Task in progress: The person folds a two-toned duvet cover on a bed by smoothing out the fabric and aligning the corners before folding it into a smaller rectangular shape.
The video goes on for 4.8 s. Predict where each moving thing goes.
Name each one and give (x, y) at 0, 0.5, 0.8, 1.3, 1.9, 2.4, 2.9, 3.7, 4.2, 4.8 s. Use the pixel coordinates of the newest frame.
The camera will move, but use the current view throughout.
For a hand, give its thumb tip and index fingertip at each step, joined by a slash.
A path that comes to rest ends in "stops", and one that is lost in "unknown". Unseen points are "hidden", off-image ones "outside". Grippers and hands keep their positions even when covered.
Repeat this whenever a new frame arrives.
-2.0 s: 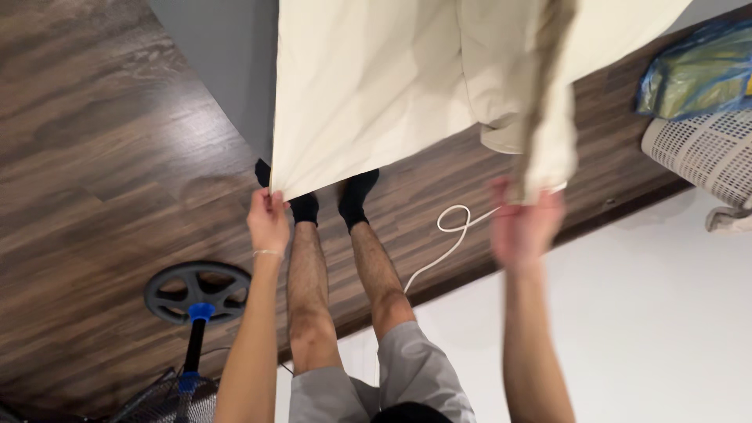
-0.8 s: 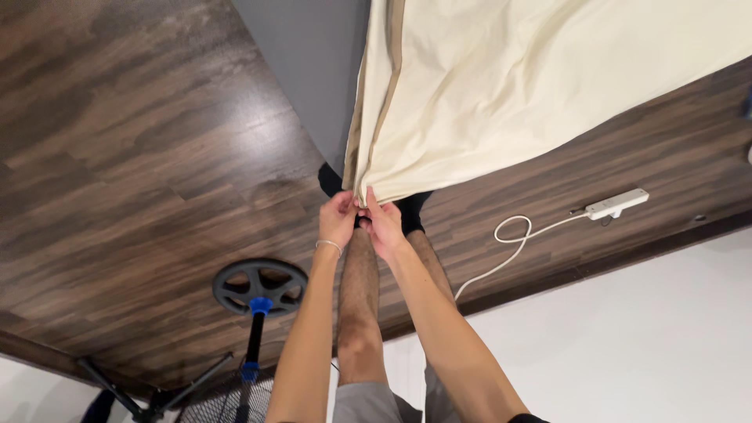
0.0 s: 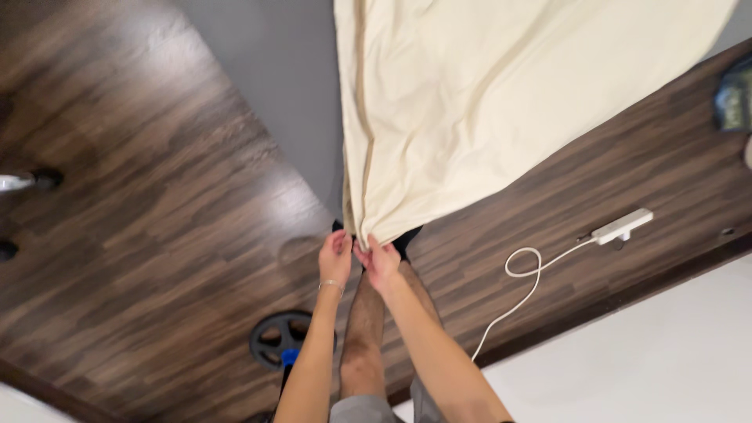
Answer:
cream and tan duvet cover: (493, 82) (473, 17) (473, 17) (473, 17) (473, 17) outside outside outside outside outside
left hand: (350, 236)/(346, 231) (301, 201)/(296, 194) (194, 91)/(200, 86) outside outside outside outside outside outside outside
right hand: (371, 236)/(369, 233) (329, 218)/(339, 218) (343, 141)/(350, 141) (315, 2)/(323, 4) outside outside outside outside outside outside

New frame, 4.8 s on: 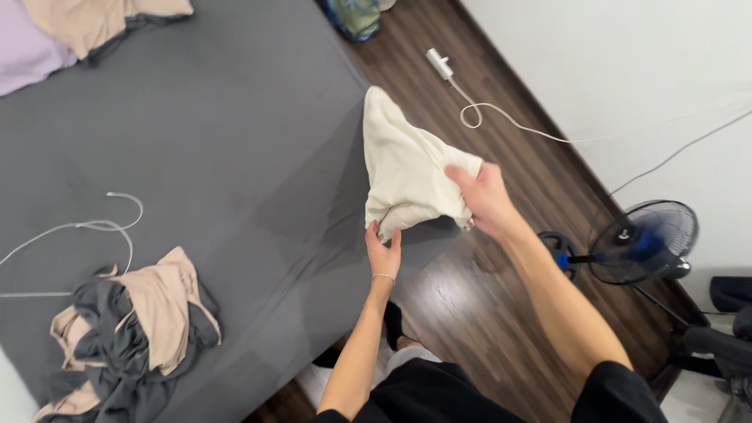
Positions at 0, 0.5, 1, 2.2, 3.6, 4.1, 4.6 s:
cream and tan duvet cover: (411, 170) (457, 118) (464, 124) (437, 125) (413, 222) (412, 203) outside
left hand: (399, 231)/(376, 221) (383, 223)/(378, 212) (435, 249)/(412, 235) (150, 237)/(111, 222) (277, 422)/(264, 410) (251, 380)/(242, 377) outside
right hand: (449, 168)/(442, 161) (618, 29)/(596, 33) outside outside (552, 126)/(558, 132) outside/(471, 5) outside

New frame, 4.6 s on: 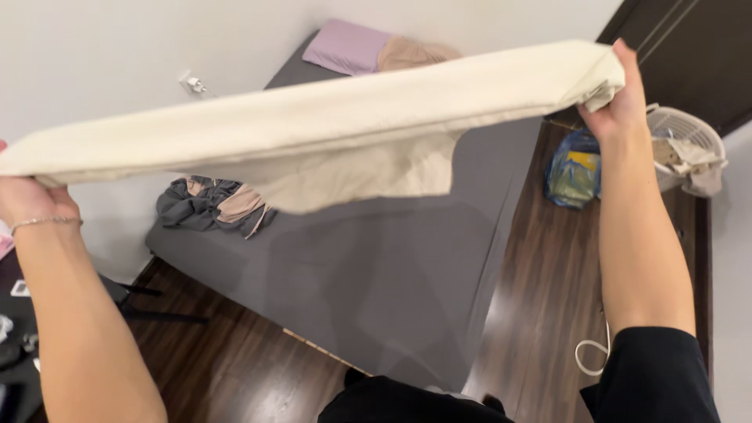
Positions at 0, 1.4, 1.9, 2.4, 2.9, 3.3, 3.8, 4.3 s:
cream and tan duvet cover: (341, 129) (364, 198) (371, 194) (361, 190) (357, 202) (359, 188) stops
left hand: (11, 154)/(16, 135) (290, 324)/(281, 319) (307, 319)/(305, 319) (285, 282)/(280, 282) (252, 221)/(250, 224) (279, 177)/(272, 191) (347, 210)/(331, 213) (370, 225)/(362, 234)
right hand: (628, 38)/(594, 39) (533, 137)/(535, 145) (527, 140)/(530, 148) (499, 114)/(502, 117) (447, 103)/(447, 106) (394, 95)/(401, 93) (404, 151)/(398, 142) (407, 176)/(406, 177)

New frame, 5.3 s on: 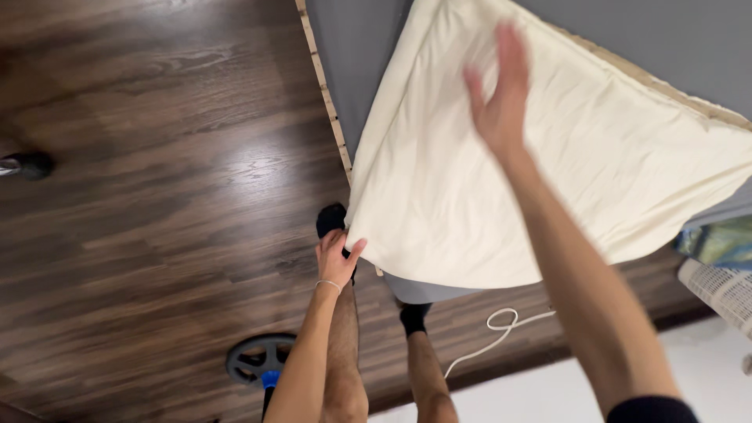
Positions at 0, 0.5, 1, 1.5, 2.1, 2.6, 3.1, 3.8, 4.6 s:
cream and tan duvet cover: (523, 159) (503, 178) (522, 158) (503, 119) (503, 119) (503, 119) (511, 125) (552, 103) (561, 94)
left hand: (364, 242)/(352, 239) (346, 298)/(335, 299) (334, 227)/(323, 209) (332, 216)/(326, 195) (479, 253)/(474, 232) (539, 198)/(523, 183) (577, 154)/(570, 129) (619, 126)/(612, 135) (623, 135)/(614, 127)
right hand: (471, 72)/(502, 33) (486, 22)/(484, 14) (447, 26)/(471, 1) (385, 255)/(394, 245) (596, 255)/(589, 248) (588, 198)/(582, 195) (584, 111)/(571, 109) (632, 131)/(629, 120) (642, 126)/(632, 127)

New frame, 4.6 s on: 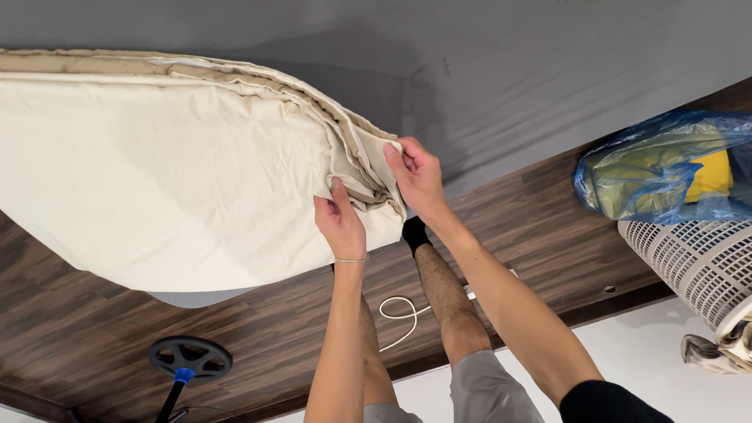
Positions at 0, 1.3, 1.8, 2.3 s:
left hand: (336, 184)/(335, 169) (374, 179)/(368, 164) (362, 181)/(355, 172) (360, 183)/(356, 175)
right hand: (387, 149)/(382, 150) (377, 161)/(373, 150) (375, 170)/(371, 158) (367, 169)/(367, 153)

